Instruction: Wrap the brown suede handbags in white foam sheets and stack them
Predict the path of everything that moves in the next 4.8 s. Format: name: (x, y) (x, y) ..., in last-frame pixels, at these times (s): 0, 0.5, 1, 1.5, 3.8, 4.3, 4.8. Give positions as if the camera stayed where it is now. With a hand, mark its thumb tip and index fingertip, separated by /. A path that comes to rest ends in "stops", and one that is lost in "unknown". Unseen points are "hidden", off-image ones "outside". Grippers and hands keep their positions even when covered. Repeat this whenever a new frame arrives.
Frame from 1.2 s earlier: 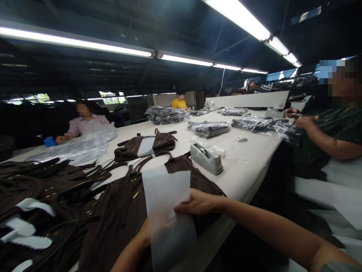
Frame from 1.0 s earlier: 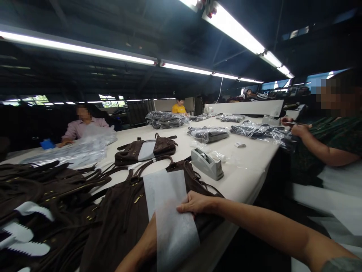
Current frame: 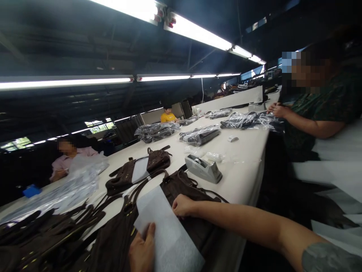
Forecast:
brown suede handbag: (158, 227) (166, 221) (162, 222) (165, 224) hidden hidden (161, 220)
white foam sheet: (166, 230) (164, 222) (164, 225) (168, 222) hidden hidden (162, 216)
piece of clear tape: hidden hidden hidden hidden (202, 160) (215, 166) (179, 189)
left hand: (152, 224)/(149, 225) (158, 213)/(154, 218) (158, 214)/(154, 220) (158, 204)/(157, 211) unknown
right hand: (172, 218)/(174, 218) (177, 219)/(178, 224) (180, 221)/(179, 218) (177, 225)/(177, 217) (204, 163)/(206, 164) (218, 167)/(218, 171) (182, 188)/(184, 193)

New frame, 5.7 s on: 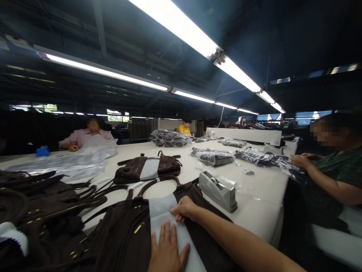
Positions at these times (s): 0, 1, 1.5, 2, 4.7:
brown suede handbag: (161, 236) hidden hidden (166, 229) (166, 230)
piece of clear tape: (169, 211) (168, 202) stops
piece of clear tape: hidden (223, 182) (234, 191) (214, 196) (169, 221)
right hand: (171, 213)/(176, 214) (223, 185)/(226, 185) (237, 193)/(238, 196) (214, 195)/(214, 202) (238, 195)/(238, 199)

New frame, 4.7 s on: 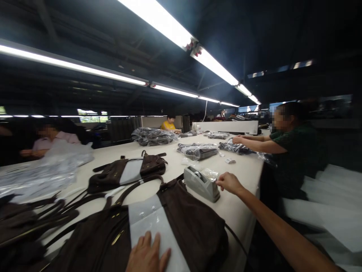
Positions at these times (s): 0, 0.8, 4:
brown suede handbag: (147, 234) (133, 258) hidden
white foam sheet: (153, 228) (152, 244) hidden
piece of clear tape: (214, 181) (132, 219) hidden
left hand: (163, 248)/(158, 234) (161, 254)/(159, 246) outside
right hand: (219, 184)/(219, 188) (133, 220)/(130, 220) unknown

